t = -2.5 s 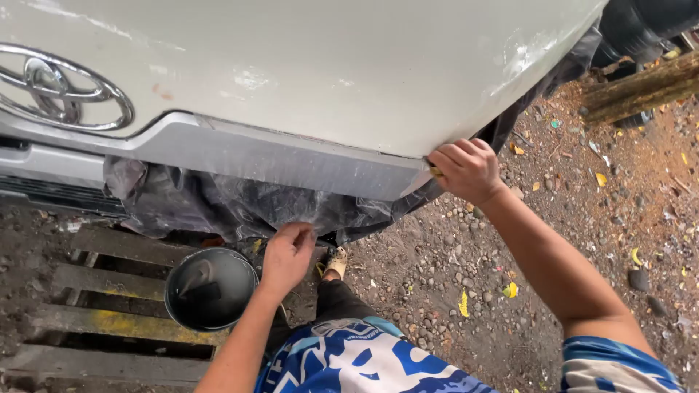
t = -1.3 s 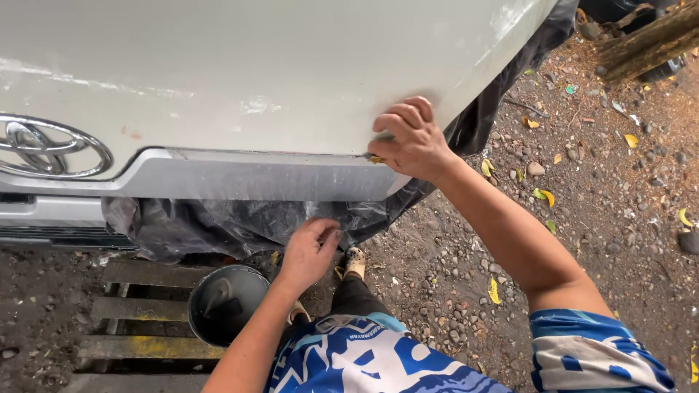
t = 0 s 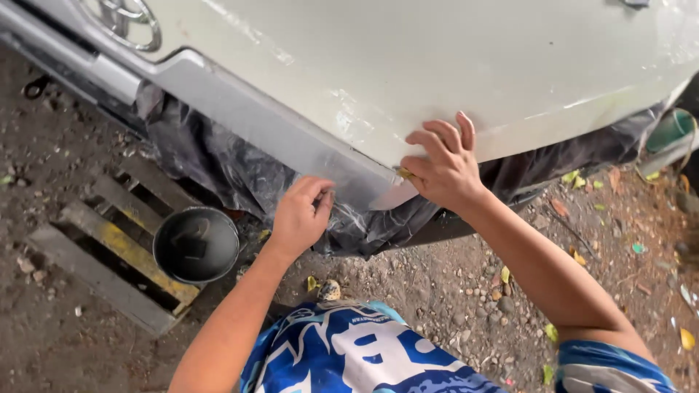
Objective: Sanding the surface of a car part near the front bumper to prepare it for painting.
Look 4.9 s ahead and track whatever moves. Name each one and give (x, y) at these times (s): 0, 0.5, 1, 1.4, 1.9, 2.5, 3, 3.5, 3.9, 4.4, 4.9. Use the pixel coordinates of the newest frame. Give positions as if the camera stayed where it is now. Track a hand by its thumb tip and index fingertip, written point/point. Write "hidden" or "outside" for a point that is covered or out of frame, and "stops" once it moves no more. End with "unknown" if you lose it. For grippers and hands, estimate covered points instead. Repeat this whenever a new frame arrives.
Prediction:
folded black and yellow sandpaper: (403, 172) (380, 159) (486, 178) (442, 159) (418, 171) (410, 175) (387, 163) (467, 162) (451, 251) (426, 257) (412, 259)
strip of white masking tape: (300, 123) (300, 123) (300, 123) (300, 123) (300, 123) (300, 123) (300, 123) (300, 123) (368, 156) (315, 145) (213, 145)
left hand: (332, 194)/(333, 184) (366, 195)/(366, 181) (415, 189)/(384, 150) (430, 235)/(422, 197) (372, 221)/(366, 200) (398, 224)/(396, 194) (362, 223)/(357, 201) (401, 197)/(388, 175) (377, 185)/(373, 185) (289, 180)/(291, 178) (126, 222)/(135, 217)
right hand: (396, 170)/(404, 168) (386, 163)/(395, 159) (471, 171)/(480, 164) (437, 163)/(442, 155) (415, 170)/(419, 169) (400, 164)/(402, 163) (383, 160)/(391, 163) (449, 155)/(456, 154) (439, 247)/(442, 245) (414, 255)/(417, 251) (399, 257)/(403, 251)

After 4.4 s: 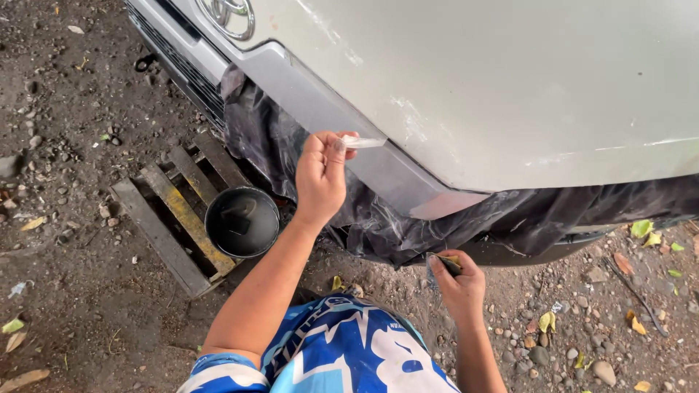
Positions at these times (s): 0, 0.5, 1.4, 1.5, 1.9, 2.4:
folded black and yellow sandpaper: (444, 265) (430, 263) (408, 255) (403, 254) (386, 245) (393, 228)
strip of white masking tape: (364, 142) (277, 115) (91, 294) (98, 328) (192, 317) (192, 317)
left hand: (341, 143)/(342, 143) (208, 125)/(215, 125) outside (10, 341)/outside (256, 175)/(221, 148) (382, 185)/(356, 139)
right hand: (433, 260)/(437, 258) (418, 258)/(423, 254) (395, 252)/(400, 247) (391, 251)/(396, 246) (381, 239)/(383, 231) (393, 222)/(399, 208)

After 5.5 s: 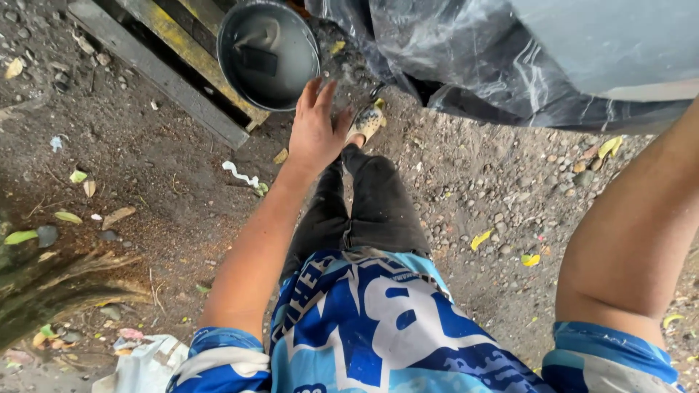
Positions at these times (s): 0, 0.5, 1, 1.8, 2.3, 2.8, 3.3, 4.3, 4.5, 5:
folded black and yellow sandpaper: hidden outside outside outside outside outside outside outside (603, 58) outside
left hand: (347, 109)/(332, 76) (380, 112)/(378, 103) outside outside (519, 87)/(553, 20) (305, 54)/(306, 12) (292, 48)/(294, 12) (282, 48)/(287, 20) (265, 48)/(265, 28) (482, 42)/outside

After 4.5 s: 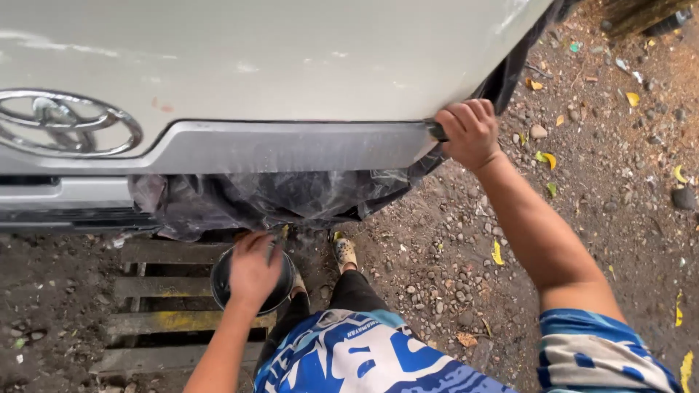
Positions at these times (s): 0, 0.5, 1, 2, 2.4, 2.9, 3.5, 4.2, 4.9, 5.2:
folded black and yellow sandpaper: (436, 130) (548, 123) (469, 205) (465, 204) (466, 200) (494, 180) (518, 98) (516, 81) (481, 105) (484, 96)
left hand: (280, 247)/(273, 238) (376, 173)/(367, 136) (467, 162)/(475, 116) (490, 122)/(509, 70) (483, 162)/(486, 124) (485, 166)/(485, 118) (483, 140)/(497, 102) (515, 156)/(504, 128) (514, 158)/(496, 148) (518, 160)/(501, 154)
right hand: (432, 119)/(440, 118) (541, 119)/(548, 117) (462, 205)/(460, 202) (459, 201)/(458, 199) (462, 197)/(460, 195) (489, 181)/(486, 175) (523, 91)/(522, 84) (518, 76)/(519, 74) (480, 105)/(488, 95) (479, 96)/(491, 86)

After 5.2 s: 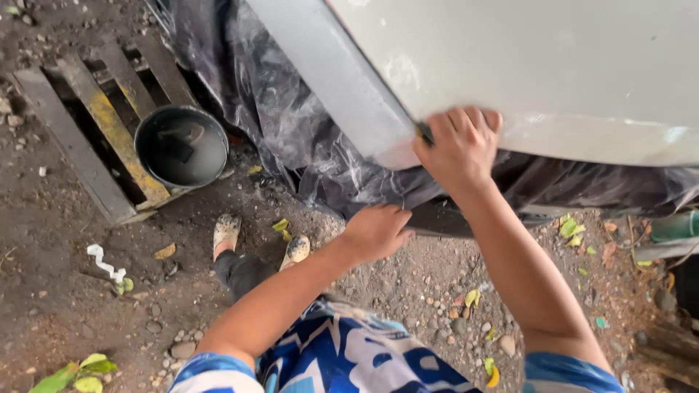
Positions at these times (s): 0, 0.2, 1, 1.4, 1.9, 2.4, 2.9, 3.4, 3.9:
folded black and yellow sandpaper: (424, 132) (421, 125) (432, 135) (502, 244) (478, 262) (462, 270) (440, 248) (412, 265) (398, 254)
left hand: (410, 239)/(405, 223) (406, 240)/(399, 226) (378, 119)/(364, 76) (442, 174)/(410, 127) (415, 168)/(411, 134) (412, 151)/(400, 130) (403, 172)/(399, 130) (431, 135)/(401, 98) (413, 110)/(402, 101)
right hand: (422, 130)/(434, 126) (419, 128)/(433, 126) (431, 140)/(443, 136) (486, 243)/(491, 242) (464, 260)/(466, 253) (449, 268)/(452, 262) (438, 253)/(441, 241) (402, 263)/(404, 252) (390, 262)/(394, 244)

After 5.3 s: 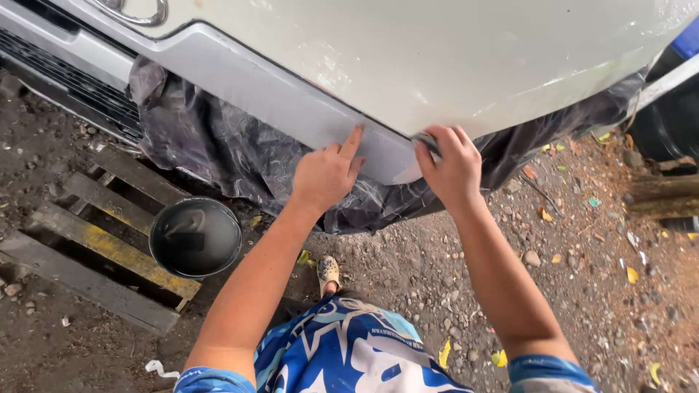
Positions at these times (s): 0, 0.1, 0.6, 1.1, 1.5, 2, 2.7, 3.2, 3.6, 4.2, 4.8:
folded black and yellow sandpaper: (426, 142) (416, 138) (417, 139) (408, 135) (424, 144) (489, 184) (472, 247) (475, 248) (473, 248) (472, 247) (465, 242)
left hand: (361, 163)/(358, 125) (350, 169)/(346, 134) (324, 186)/(317, 154) (359, 198)/(359, 172) (370, 194)/(369, 170) (373, 155)/(341, 116) (417, 175)/(421, 148) (393, 172)/(405, 142) (409, 167)/(397, 143) (409, 160)/(393, 137) (456, 209)/(443, 163)
right hand: (421, 140)/(432, 131) (411, 135)/(419, 127) (415, 138)/(419, 134) (409, 135)/(414, 131) (419, 142)/(422, 138) (481, 178)/(491, 178) (464, 242)/(467, 241) (465, 243)/(467, 243) (464, 242)/(466, 243) (463, 243)/(465, 243) (457, 239)/(459, 237)

